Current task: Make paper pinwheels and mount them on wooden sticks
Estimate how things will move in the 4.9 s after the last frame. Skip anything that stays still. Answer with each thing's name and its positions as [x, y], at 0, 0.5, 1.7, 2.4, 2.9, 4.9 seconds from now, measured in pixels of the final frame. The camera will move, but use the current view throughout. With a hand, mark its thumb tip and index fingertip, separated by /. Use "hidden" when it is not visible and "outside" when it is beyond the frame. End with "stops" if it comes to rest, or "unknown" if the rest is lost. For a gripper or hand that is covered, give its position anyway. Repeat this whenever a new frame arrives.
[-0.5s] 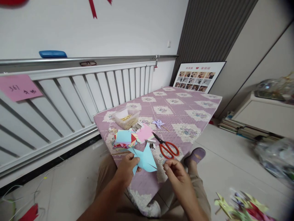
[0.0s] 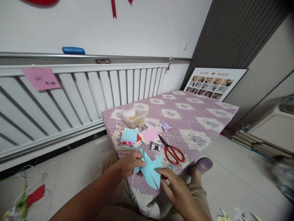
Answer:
light blue paper pinwheel: [149, 168] [150, 170] [153, 169] [154, 167] [155, 168] [147, 157]
left hand: [147, 165]/[146, 166] [147, 168]/[149, 169] [149, 170]/[150, 171] [151, 169]/[152, 170] [153, 170]/[153, 172] [146, 157]/[146, 160]
right hand: [161, 179]/[154, 172] [158, 177]/[158, 183] [156, 169]/[158, 174] [156, 168]/[160, 155] [157, 169]/[164, 151] [158, 148]/[157, 150]

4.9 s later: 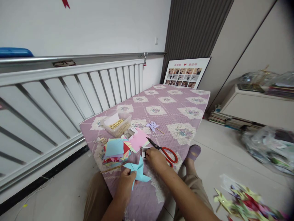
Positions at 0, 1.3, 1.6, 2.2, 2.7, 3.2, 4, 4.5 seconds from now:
right hand: [148, 155]/[147, 157] [140, 155]/[141, 157] [141, 156]/[140, 156] [150, 153]/[149, 157] [147, 154]/[147, 156] [148, 154]/[146, 156] [146, 153]/[146, 155] [149, 168]/[149, 171]

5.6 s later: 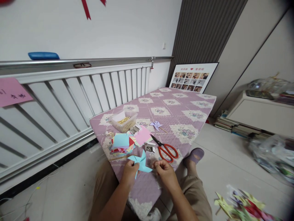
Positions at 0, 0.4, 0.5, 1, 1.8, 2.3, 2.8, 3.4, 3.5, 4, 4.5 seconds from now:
small metal thumbtack: [154, 165] [148, 165] [147, 166] [145, 166] [141, 164] [142, 165] [142, 166] [142, 167] [142, 167] [142, 167] hidden
right hand: [155, 162]/[155, 166] [148, 164]/[151, 167] [147, 166]/[150, 169] [145, 165]/[146, 168] [144, 166]/[142, 169] [145, 166]/[144, 170] [144, 166]/[144, 171] [144, 167]/[144, 172] [144, 167]/[144, 172] [144, 166]/[147, 170] [143, 166]/[144, 167]

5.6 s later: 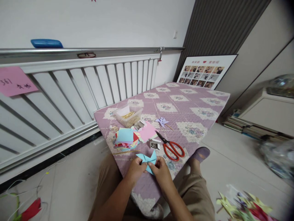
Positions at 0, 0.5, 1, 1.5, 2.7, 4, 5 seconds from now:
right hand: [149, 162]/[154, 162] [150, 162]/[154, 152] [149, 163]/[148, 165] [150, 164]/[148, 167] [148, 164]/[149, 165] [149, 163]/[148, 166] [149, 163]/[150, 161]

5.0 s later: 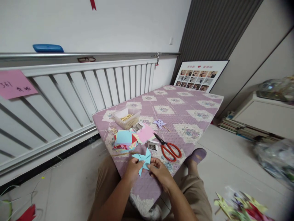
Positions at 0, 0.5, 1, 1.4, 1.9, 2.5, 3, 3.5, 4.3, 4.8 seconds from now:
light blue paper pinwheel: [144, 161] [142, 161] [141, 166] [140, 167] [140, 165] [135, 154] [144, 158] [148, 155] [146, 159] [143, 160]
thin wooden stick: [123, 153] [123, 153] [123, 153] [126, 151] [130, 149] [150, 160] [165, 153] [165, 158] [152, 158] [149, 158]
small metal thumbtack: [144, 161] [141, 161] [140, 166] [139, 167] [138, 165] [134, 153] [142, 159] [146, 155] hidden hidden
left hand: [144, 161]/[144, 161] [142, 159]/[140, 159] [140, 166]/[140, 164] [139, 167]/[140, 164] [138, 164]/[137, 163] [134, 152]/[132, 151] [143, 158]/[143, 157] [147, 153]/[148, 152] [145, 155]/[145, 158] [143, 156]/[141, 160]
right hand: [147, 164]/[148, 162] [156, 157]/[156, 161] [151, 158]/[152, 161] [140, 153]/[137, 150] [142, 155]/[141, 157] [157, 164]/[158, 168] [163, 154]/[162, 158] [163, 156]/[161, 165] [149, 161]/[152, 169] [148, 159]/[149, 169]

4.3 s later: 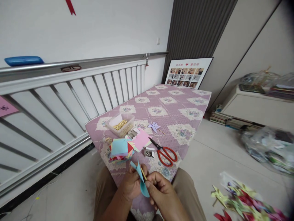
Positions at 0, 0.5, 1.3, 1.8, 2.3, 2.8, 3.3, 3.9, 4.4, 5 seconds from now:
thin wooden stick: [146, 179] [142, 180] [141, 179] [141, 179] [141, 179] [141, 179] [141, 178] [141, 177] [141, 177] [146, 172]
left hand: [139, 173]/[140, 175] [137, 175]/[137, 177] [138, 174]/[134, 178] [137, 173]/[134, 177] [137, 174]/[134, 179] [138, 176]/[133, 178] [138, 173]/[135, 177] [139, 174]/[135, 177] [136, 169]/[136, 177] [142, 172]/[137, 173]

